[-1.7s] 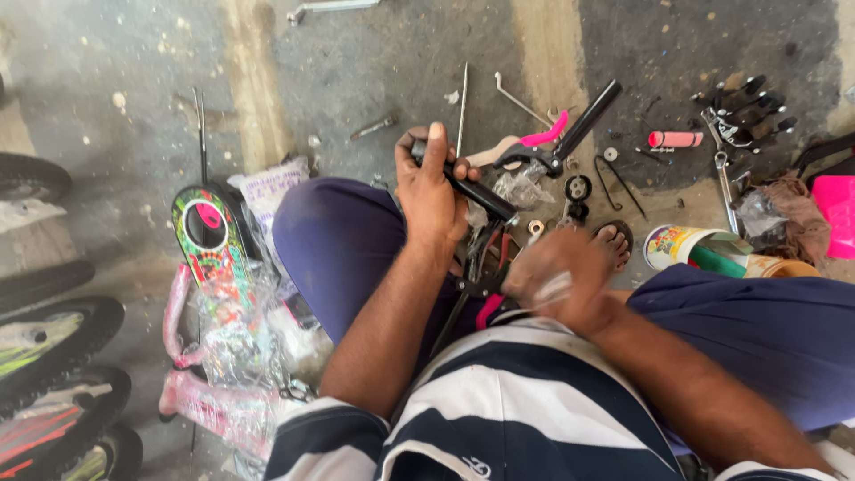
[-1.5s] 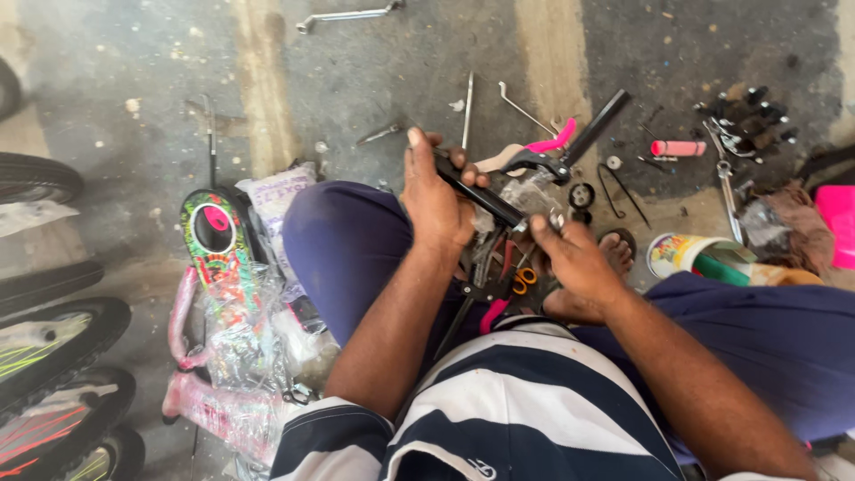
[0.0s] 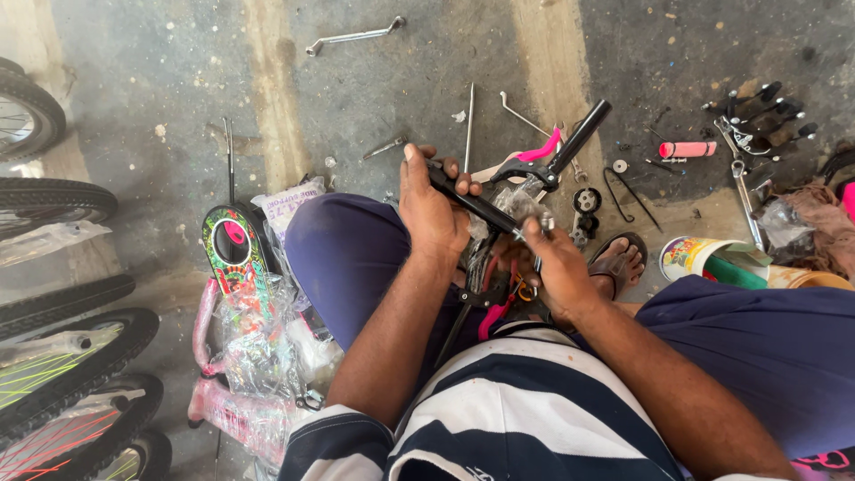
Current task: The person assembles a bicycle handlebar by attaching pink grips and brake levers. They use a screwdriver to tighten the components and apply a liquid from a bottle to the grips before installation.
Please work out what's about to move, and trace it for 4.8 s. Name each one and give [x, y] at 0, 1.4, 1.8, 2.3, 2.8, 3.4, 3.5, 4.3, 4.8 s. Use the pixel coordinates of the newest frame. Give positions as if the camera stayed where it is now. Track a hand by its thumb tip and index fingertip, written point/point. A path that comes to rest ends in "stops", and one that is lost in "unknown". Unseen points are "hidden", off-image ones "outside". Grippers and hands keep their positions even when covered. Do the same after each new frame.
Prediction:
black handlebar with stem and pink brake levers: [510, 227] [528, 255] [572, 226] [567, 221] [568, 217] [518, 228] [500, 233] [485, 237] [486, 237]
silver socket wrench: [546, 224] hidden [588, 158] [581, 156] [572, 162] [521, 190] [497, 191] [552, 260] [566, 251]
small metal stem wedge nut: hidden hidden hidden hidden hidden [470, 142] [442, 139] [392, 170] [395, 174]
left hand: [406, 150]/[431, 153] [355, 86]/[374, 96] [505, 164]/[511, 178] [510, 185]/[508, 197] [512, 166]/[516, 176] [427, 121]/[473, 139] [390, 118]/[442, 144] [347, 152]/[400, 170] [354, 160]/[403, 171]
right hand: [523, 231]/[515, 232] [531, 240]/[543, 235] [568, 206]/[590, 208] [562, 205]/[583, 202] [556, 209]/[577, 205] [505, 229]/[525, 212] [485, 251]/[504, 214] [520, 261]/[521, 241] [522, 258]/[519, 240]

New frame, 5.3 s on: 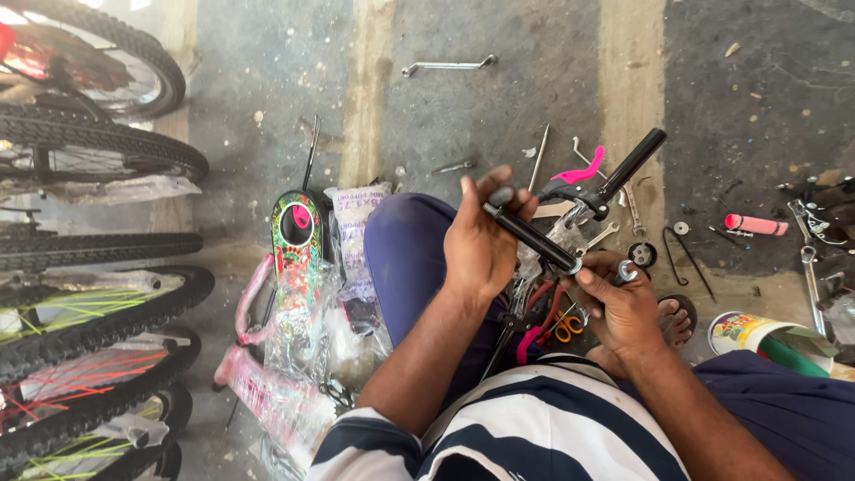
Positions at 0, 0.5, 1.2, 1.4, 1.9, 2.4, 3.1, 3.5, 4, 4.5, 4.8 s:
silver socket wrench: [624, 273] [627, 271] [626, 282] [627, 280] [622, 283] [609, 278] [623, 286] [603, 280] [602, 279] [611, 279] [604, 284]
small metal stem wedge nut: [500, 196] [518, 195] [499, 207] stops
left hand: [465, 183]/[502, 171] [489, 203]/[514, 184] [474, 196]/[519, 203] [464, 190]/[507, 205] [466, 190]/[486, 198] [474, 194]/[489, 201] [476, 200]/[490, 208] [479, 198]/[493, 206] stops
right hand: [584, 274]/[584, 264] [590, 275]/[588, 263] [590, 283]/[589, 271] [588, 280]/[586, 268] [578, 282]/[582, 269] [587, 272]/[574, 270] [570, 289]/[577, 278] [591, 269]/[570, 291] [581, 269]/[563, 284] [591, 274]/[570, 284] [573, 279]/[564, 284]

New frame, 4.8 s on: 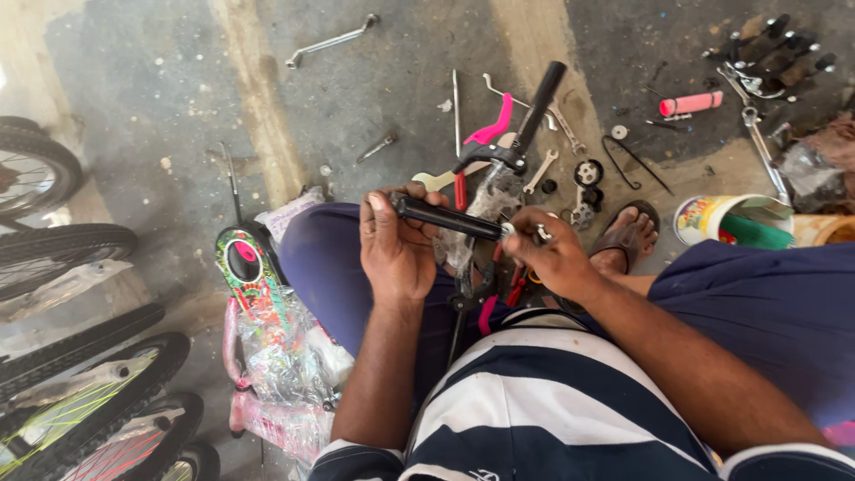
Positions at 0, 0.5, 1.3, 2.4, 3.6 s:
black handlebar with stem and pink brake levers: [478, 224] [482, 225] [481, 225] [443, 133] [490, 183]
silver socket wrench: [542, 232] [540, 233] [538, 235] [572, 206] outside
left hand: [372, 197]/[398, 195] [372, 197]/[398, 196] [370, 194]/[397, 193] [336, 103]/[357, 122] [515, 165]/[499, 169]
right hand: [508, 239]/[507, 244] [513, 235]/[504, 249] [505, 240]/[505, 248] [571, 208]/[590, 185] outside

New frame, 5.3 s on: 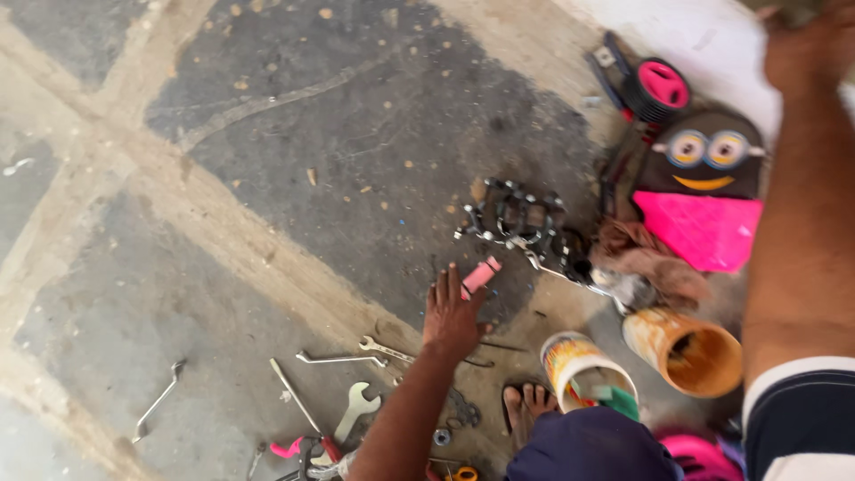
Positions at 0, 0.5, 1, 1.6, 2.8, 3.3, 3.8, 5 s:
pink handlebar grip: [480, 277] [480, 277] [467, 324] [355, 449] outside outside [348, 473] outside
dark bottle with green label and nozzle cap: hidden hidden [761, 78] outside outside outside outside outside
left hand: [487, 328]/[483, 285] [487, 333]/[482, 281] [467, 330]/[463, 310] outside/[329, 468] outside outside outside outside

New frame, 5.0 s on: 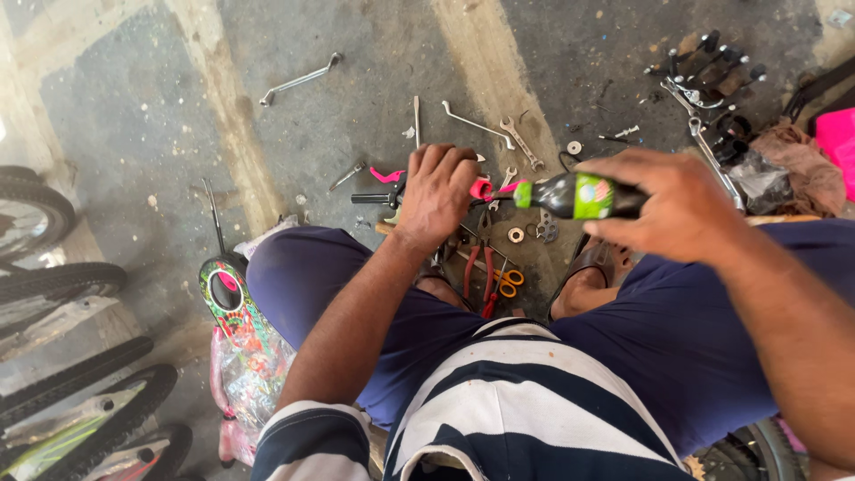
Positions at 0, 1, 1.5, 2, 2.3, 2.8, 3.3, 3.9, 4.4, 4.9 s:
black handlebar with stem and pink brake levers: [427, 207] [427, 207] [427, 207] [427, 207] [451, 211] [458, 178] [415, 225] [425, 248] stops
pink handlebar grip: [478, 190] [451, 185] [489, 151] [655, 110] [621, 117] [634, 128] [637, 224] [611, 272] stops
dark bottle with green label and nozzle cap: [581, 196] outside [821, 233] [821, 233] [821, 233] hidden hidden hidden hidden hidden
left hand: [467, 183]/[473, 166] [469, 180]/[466, 159] [517, 162]/[521, 141] [544, 115]/[557, 70] [515, 196]/[495, 195] [535, 173]/[517, 168] [503, 234]/[497, 219] [511, 271]/[492, 254] [518, 276]/[506, 243] [521, 278]/[510, 247]
right hand: [588, 229]/[579, 164] [837, 288]/outside [812, 200]/outside [630, 125]/[642, 91] [613, 140]/[624, 110] [616, 156]/[625, 112] [607, 243]/[622, 194] [591, 293]/[593, 245] [591, 292]/[612, 254] [606, 285]/[619, 247]

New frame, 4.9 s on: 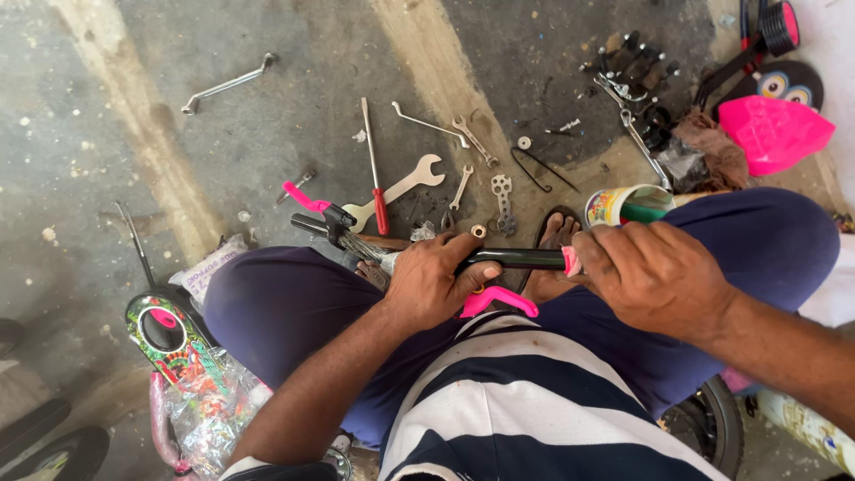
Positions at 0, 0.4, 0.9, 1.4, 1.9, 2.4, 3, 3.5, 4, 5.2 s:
black handlebar with stem and pink brake levers: [398, 259] [409, 257] [407, 258] [406, 259] [408, 263] [405, 260] [404, 259] [410, 264] [403, 265] [344, 208]
pink handlebar grip: [580, 261] [590, 262] [585, 254] [583, 258] [578, 269] [572, 259] [575, 262] [559, 252] [545, 249] [427, 116]
left hand: [497, 273]/[478, 242] [503, 277]/[482, 251] [500, 270]/[479, 249] [499, 273]/[477, 252] [507, 282]/[485, 261] [503, 275]/[483, 256] [507, 275]/[485, 257] [509, 270]/[486, 246] [519, 296]/[480, 250] [361, 138]/[384, 158]
right hand: [581, 270]/[590, 232] [566, 292]/[585, 278] [559, 286]/[560, 269] [569, 277]/[568, 237] [580, 292]/[575, 252] [595, 257]/[583, 235] [581, 278]/[578, 240] [565, 249]/[544, 201] [699, 163]/[598, 156] [452, 262]/[455, 263]

